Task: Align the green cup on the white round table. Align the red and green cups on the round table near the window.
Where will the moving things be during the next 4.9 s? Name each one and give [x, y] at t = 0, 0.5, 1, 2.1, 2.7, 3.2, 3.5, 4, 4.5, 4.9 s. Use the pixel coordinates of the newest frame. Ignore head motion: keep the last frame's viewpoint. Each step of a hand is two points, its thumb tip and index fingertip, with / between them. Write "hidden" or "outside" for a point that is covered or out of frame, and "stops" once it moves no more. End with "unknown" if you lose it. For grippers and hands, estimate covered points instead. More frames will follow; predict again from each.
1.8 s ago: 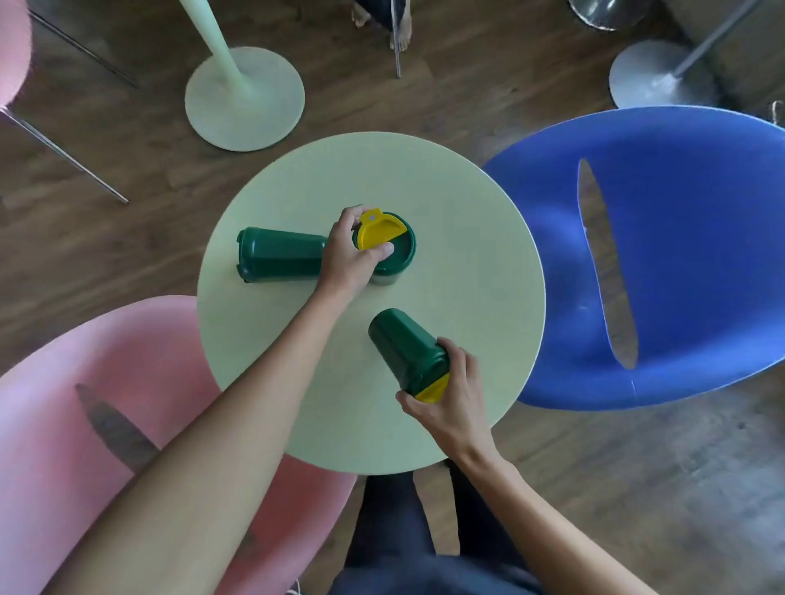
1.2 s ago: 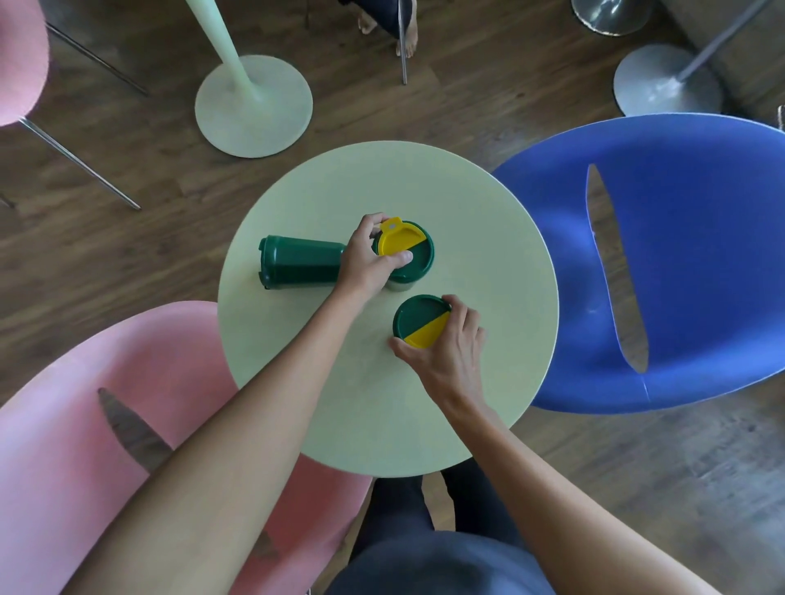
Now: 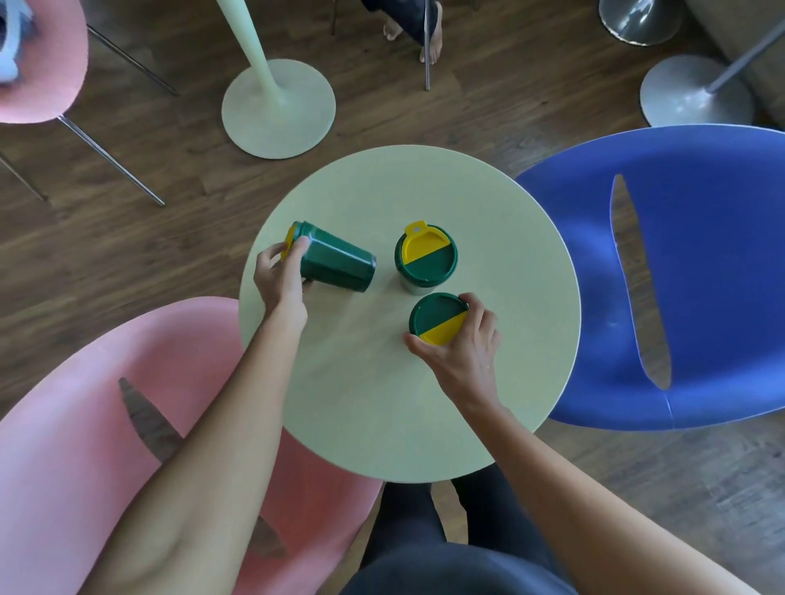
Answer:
green cup with yellow lid flap: [439, 320] [438, 325] [423, 324] [433, 328] hidden hidden hidden hidden hidden hidden
green cup with yellow lid flap: [331, 258] [343, 278] [360, 283] [357, 281] hidden hidden hidden hidden hidden hidden
left hand: [311, 238]/[295, 243] [362, 293]/[315, 250] [361, 290]/[348, 260] [440, 241]/[449, 236] outside outside outside outside outside outside
right hand: [407, 337]/[456, 296] [406, 337]/[457, 296] [398, 349]/[446, 298] [522, 293]/[530, 275] outside outside outside outside outside outside

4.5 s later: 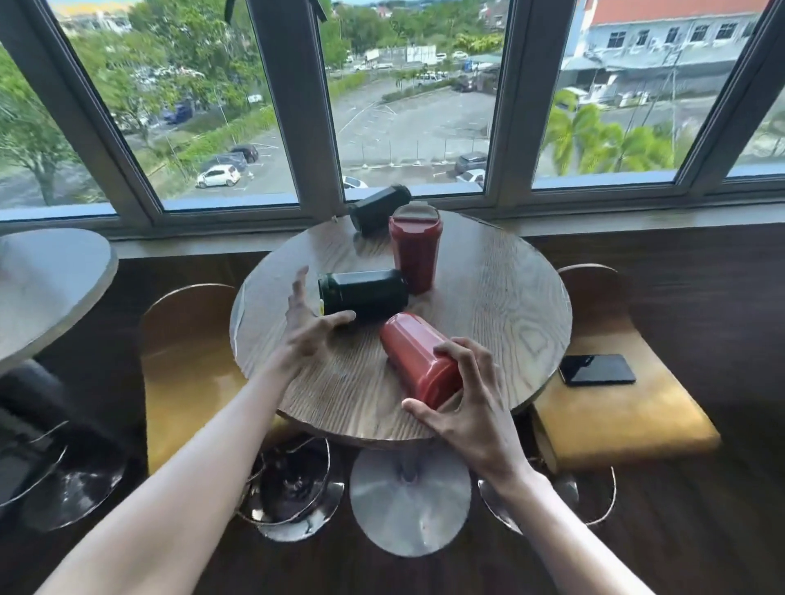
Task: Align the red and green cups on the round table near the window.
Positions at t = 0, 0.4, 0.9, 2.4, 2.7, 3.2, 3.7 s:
red cup with white lid flap: [421, 358] [427, 357] [424, 309] [417, 296] stops
left hand: [358, 317]/[309, 266] [352, 323]/[326, 272] [357, 321]/[327, 266] [362, 329]/[343, 298] stops
right hand: [403, 408]/[432, 347] [418, 416]/[446, 342] [388, 315]/[442, 263] [390, 331]/[428, 287] [387, 328]/[425, 282] [423, 207]/[440, 197] [396, 234]/[398, 232]

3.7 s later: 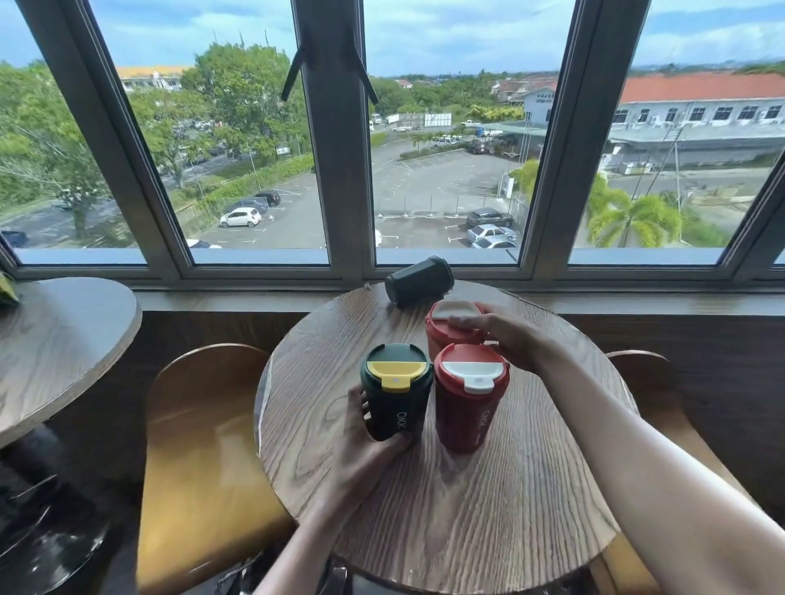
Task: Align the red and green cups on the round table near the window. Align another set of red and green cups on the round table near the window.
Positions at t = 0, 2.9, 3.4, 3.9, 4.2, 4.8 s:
dark green cup with yellow lid flap: [418, 282] hidden hidden [395, 322] [387, 321] hidden
right hand: [448, 324]/[447, 319] [451, 322]/[449, 324] [452, 322]/[449, 322] [455, 298]/[466, 290] [384, 277]/[391, 264] outside

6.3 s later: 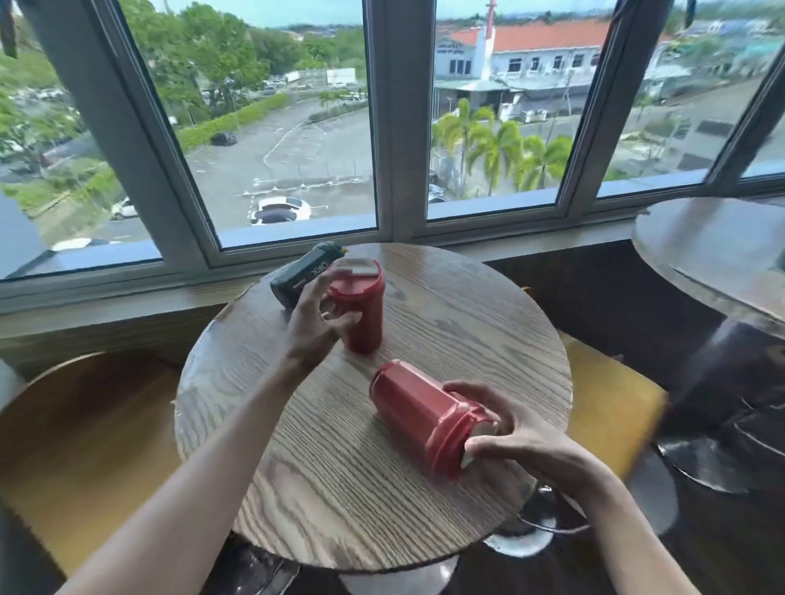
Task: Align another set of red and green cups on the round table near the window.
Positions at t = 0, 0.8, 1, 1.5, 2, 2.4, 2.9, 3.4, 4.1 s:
red cup with white lid flap: [429, 417] [422, 326] [418, 320] [419, 317] [413, 297] [414, 297] [413, 297] [412, 296] [414, 286]
red cup with white lid flap: [358, 305] [350, 304] [351, 303] [351, 301] [342, 297] stops
dark green cup with yellow lid flap: [305, 274] [305, 274] [305, 274] [305, 274] [305, 274] [305, 274] [315, 267] [280, 326] [375, 349]
left hand: [359, 321]/[354, 277] [358, 315]/[331, 257] [363, 334]/[324, 288] [365, 342]/[343, 310] [361, 341]/[343, 311] [319, 325]/[314, 299] [328, 285]/[304, 264] [308, 342]/[253, 310] [401, 381]/[342, 339]
right hand: [457, 446]/[443, 388] [421, 306]/[431, 283] [411, 293]/[417, 274] [396, 363]/[428, 322] [394, 336]/[416, 302] [394, 336]/[415, 302] [396, 337]/[417, 304] [394, 339]/[415, 303] [403, 338]/[417, 302]

